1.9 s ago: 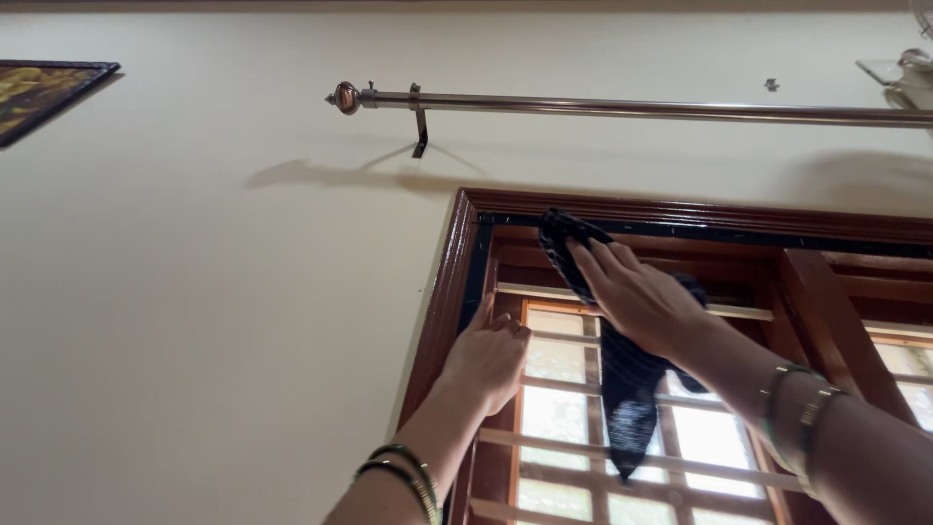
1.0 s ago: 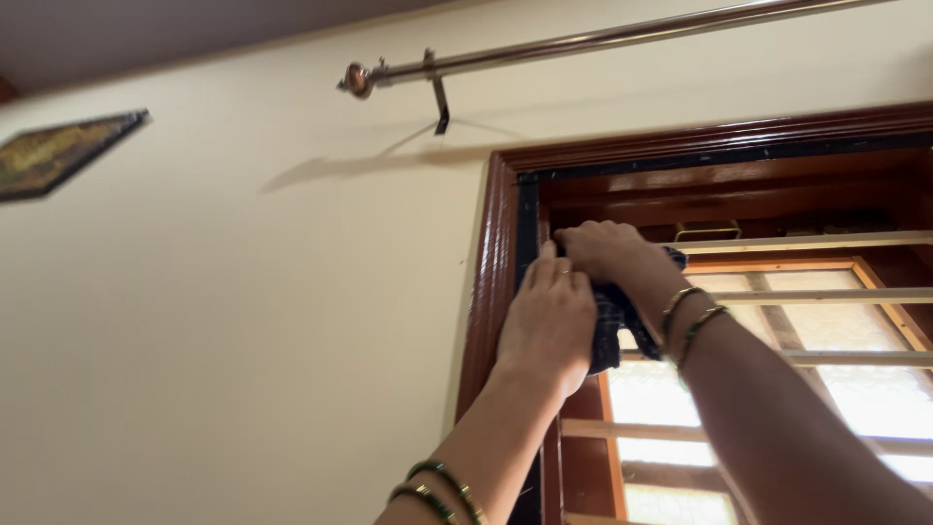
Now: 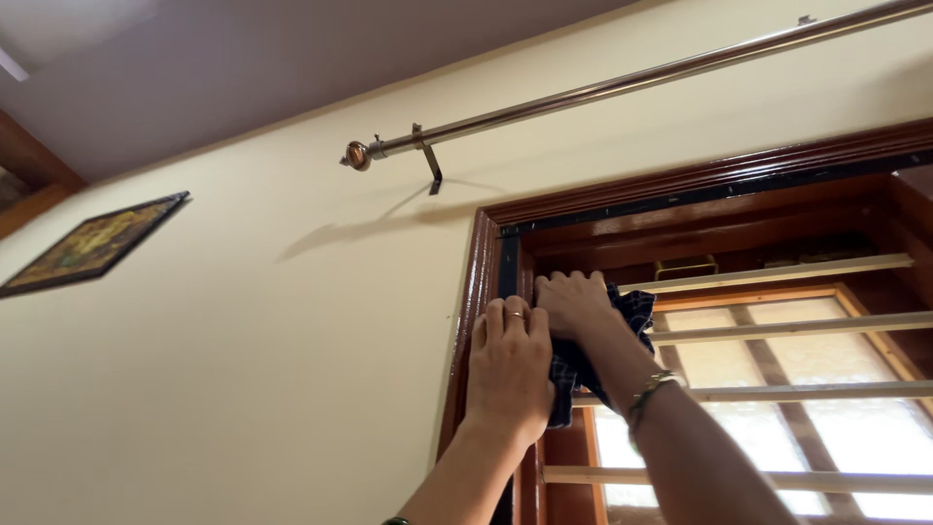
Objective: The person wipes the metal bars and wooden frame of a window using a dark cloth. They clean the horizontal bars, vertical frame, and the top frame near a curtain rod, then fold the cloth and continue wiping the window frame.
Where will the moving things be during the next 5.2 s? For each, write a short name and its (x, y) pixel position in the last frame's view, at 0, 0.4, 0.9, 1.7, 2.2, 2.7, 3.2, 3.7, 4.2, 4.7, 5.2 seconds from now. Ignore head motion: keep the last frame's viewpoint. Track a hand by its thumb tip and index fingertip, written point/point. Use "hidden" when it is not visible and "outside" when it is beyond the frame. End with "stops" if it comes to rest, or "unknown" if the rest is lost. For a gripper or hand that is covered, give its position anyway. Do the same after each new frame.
dark checked cloth: (590, 354) (752, 359) (797, 349) (819, 352) outside (782, 364) outside outside (666, 453) (632, 454) outside
left hand: (535, 385)/(530, 318) (546, 377)/(546, 323) (569, 382)/(571, 327) (566, 371)/(568, 322) (577, 371)/(575, 334) (576, 365)/(570, 333) (558, 368)/(566, 330) (564, 364)/(557, 302) (552, 364)/(537, 295) (554, 373)/(544, 307) (550, 384)/(553, 340)
right hand: (533, 308)/(547, 295) (688, 295)/(686, 270) (674, 321)/(677, 276) (697, 295)/(710, 275) (816, 290)/(850, 256) (683, 293)/(692, 267) (875, 270)/(877, 245) (821, 293)/(844, 257) (574, 366)/(565, 333) (561, 351)/(572, 345) (890, 339)/(901, 315)

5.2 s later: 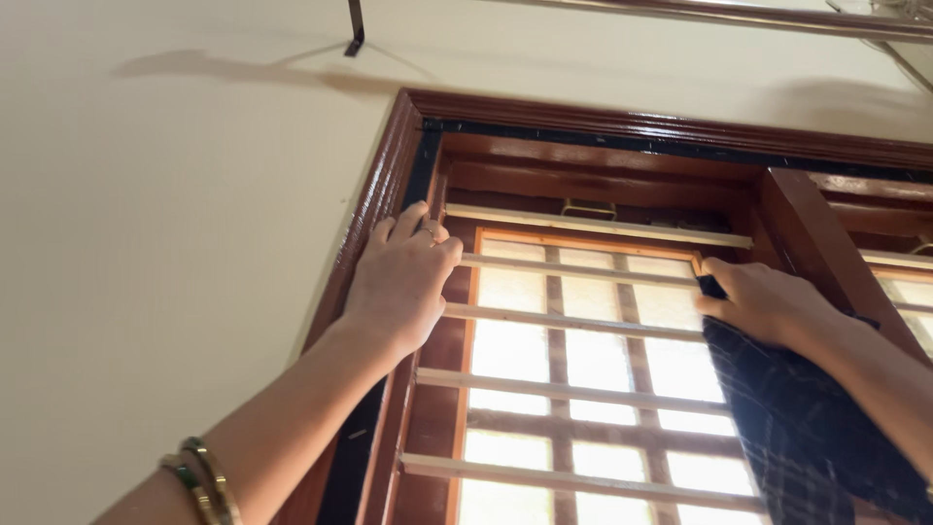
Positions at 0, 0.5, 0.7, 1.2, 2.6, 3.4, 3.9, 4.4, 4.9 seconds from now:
dark checked cloth: (802, 408) (555, 369) (520, 379) (766, 414) (507, 453) (500, 437) (783, 476) (515, 455) (778, 498)
left hand: (435, 294)/(448, 252) (430, 290)/(442, 258) (431, 291)/(446, 226) (430, 302)/(446, 282) (432, 359)/(448, 281) (421, 347)/(436, 275) (423, 361)/(433, 304) (410, 327)/(423, 316) (400, 339)/(418, 312)
right hand: (707, 302)/(719, 285) (447, 301)/(457, 263) (476, 291)/(468, 261) (697, 302)/(711, 285) (463, 345)/(475, 318) (476, 346)/(482, 314) (711, 362)/(720, 367) (480, 342)/(472, 312) (715, 358)/(725, 337)

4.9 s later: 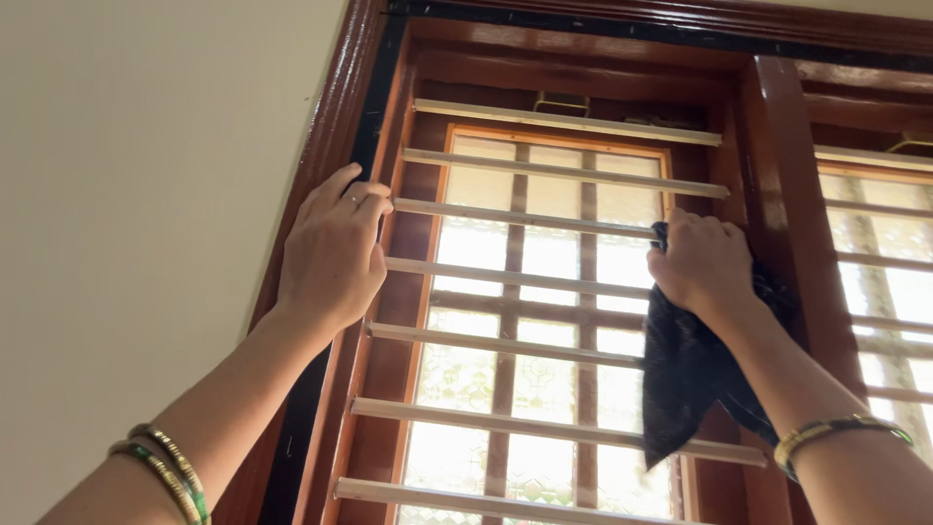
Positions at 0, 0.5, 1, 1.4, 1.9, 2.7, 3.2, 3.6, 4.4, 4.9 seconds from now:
dark checked cloth: (692, 365) (667, 371) (466, 370) (446, 390) (684, 408) (614, 421) (738, 465) (612, 427) (396, 451) (399, 461)
left hand: (369, 232)/(385, 208) (365, 290)/(371, 248) (369, 302)/(367, 248) (366, 297)/(368, 253) (359, 300)/(367, 302) (359, 301)/(364, 314) (358, 304)/(361, 321) (356, 302)/(367, 304) (354, 303)/(364, 303) (338, 354)/(370, 307)
right hand: (665, 252)/(679, 234) (553, 290)/(557, 258) (387, 298)/(403, 262) (390, 295)/(395, 253) (609, 323)/(625, 306) (544, 309)/(559, 272) (706, 351)/(710, 299) (565, 300)/(583, 284) (380, 350)/(388, 310) (370, 351)/(390, 312)

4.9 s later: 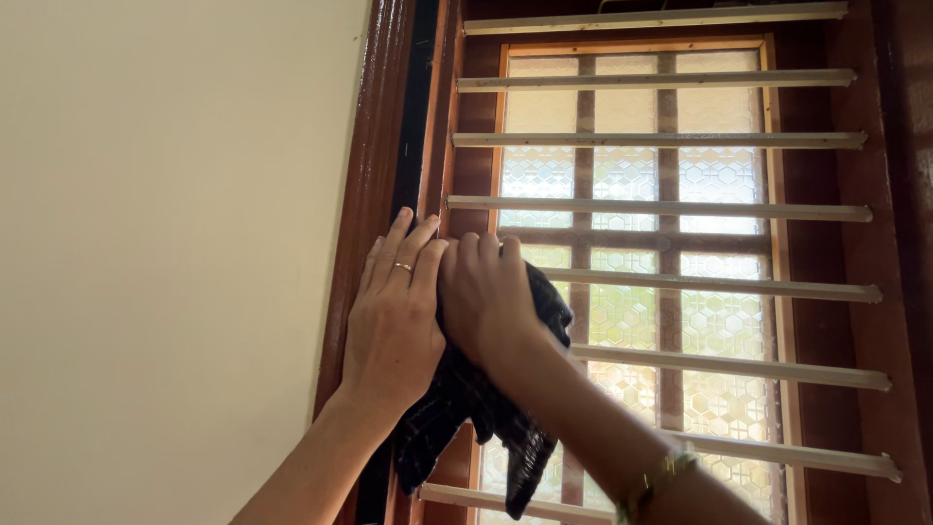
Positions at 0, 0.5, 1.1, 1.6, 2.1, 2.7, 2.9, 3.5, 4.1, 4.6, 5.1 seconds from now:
dark checked cloth: (481, 386) (482, 372) (796, 419) (511, 396) (789, 421) (505, 474) (456, 488) (498, 452) (699, 486) (790, 513) outside
left hand: (416, 289)/(441, 241) (413, 289)/(436, 232) (415, 303)/(444, 244) (442, 313)/(452, 248) (418, 294)/(447, 252) (410, 361)/(427, 316) (412, 360)/(426, 320) (417, 363)/(427, 323) (406, 362)/(425, 335) (403, 364)/(420, 340) (397, 367)/(418, 344)
right hand: (443, 287)/(459, 248) (440, 290)/(462, 271) (757, 312)/(774, 285) (457, 318)/(462, 256) (759, 321)/(760, 270) (474, 395)/(473, 341) (432, 394)/(455, 331) (449, 370)/(458, 328) (673, 392)/(696, 365) (774, 376)/(784, 347) (767, 382)/(785, 362)

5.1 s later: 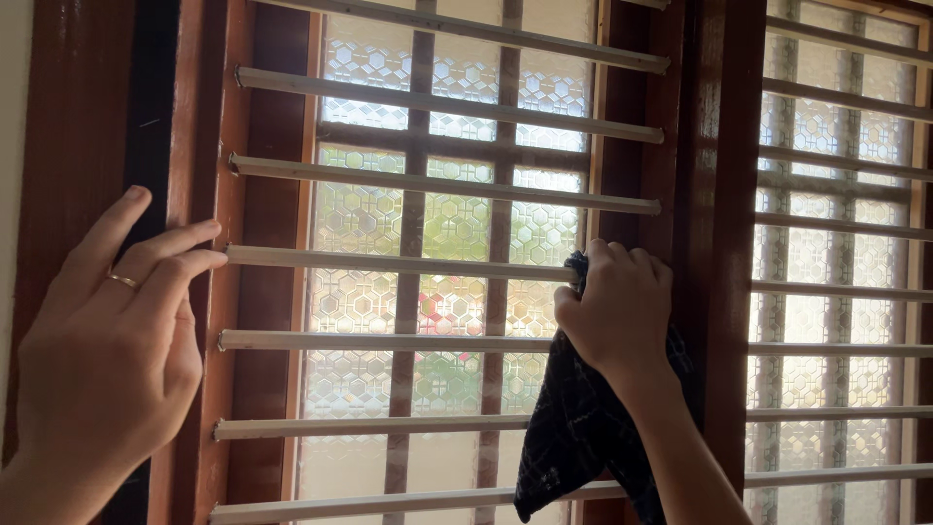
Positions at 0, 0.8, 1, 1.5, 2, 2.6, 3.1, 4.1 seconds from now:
dark checked cloth: (590, 408) (381, 417) (557, 420) (414, 461) (307, 479) (303, 480) (610, 477) (620, 476)
left hand: (174, 289)/(206, 261) (179, 288)/(200, 244) (176, 339)/(189, 288) (190, 384)/(205, 343) (188, 390)/(204, 346) (195, 388)/(209, 351) (183, 387)/(216, 360) (176, 396)/(211, 366)
right hand: (574, 289)/(589, 272) (371, 318)/(339, 251) (564, 322)/(572, 256) (357, 414)/(355, 341) (247, 366)/(272, 328) (249, 384)/(278, 335) (581, 368)/(594, 326) (577, 364)/(573, 338)

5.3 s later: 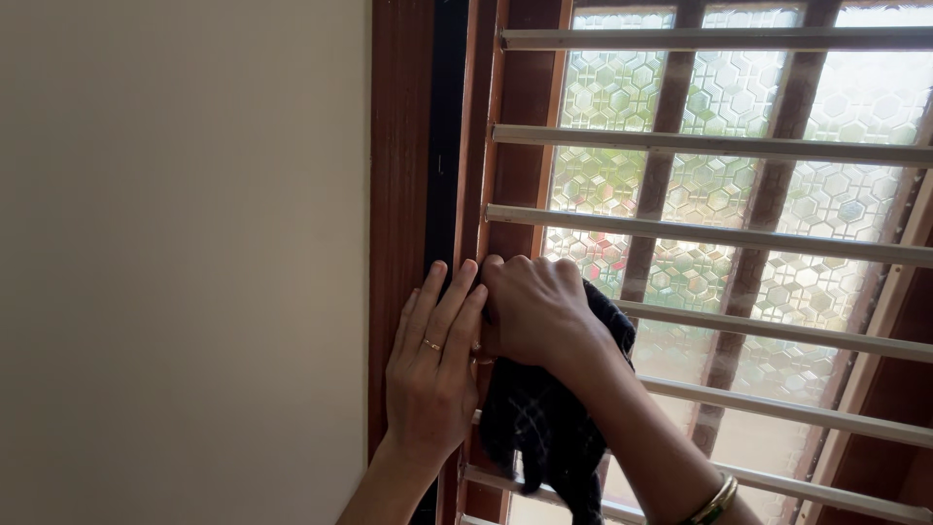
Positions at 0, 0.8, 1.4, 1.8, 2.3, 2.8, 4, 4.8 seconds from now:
dark checked cloth: (547, 401) (546, 411) (878, 461) (549, 430) (829, 479) (796, 496) (504, 486) outside
left hand: (477, 327)/(478, 286) (494, 333)/(484, 296) (449, 332)/(478, 310) (460, 318)/(471, 303) (441, 327)/(463, 308) (456, 378)/(470, 335) (454, 378)/(465, 347) (441, 383)/(460, 363)
right hand: (483, 342)/(511, 307) (484, 353)/(526, 300) (729, 373)/(749, 309) (545, 355)/(555, 302) (817, 374)/(861, 321) (776, 458)/(802, 410) (486, 377)/(494, 352) (704, 421)/(700, 380)

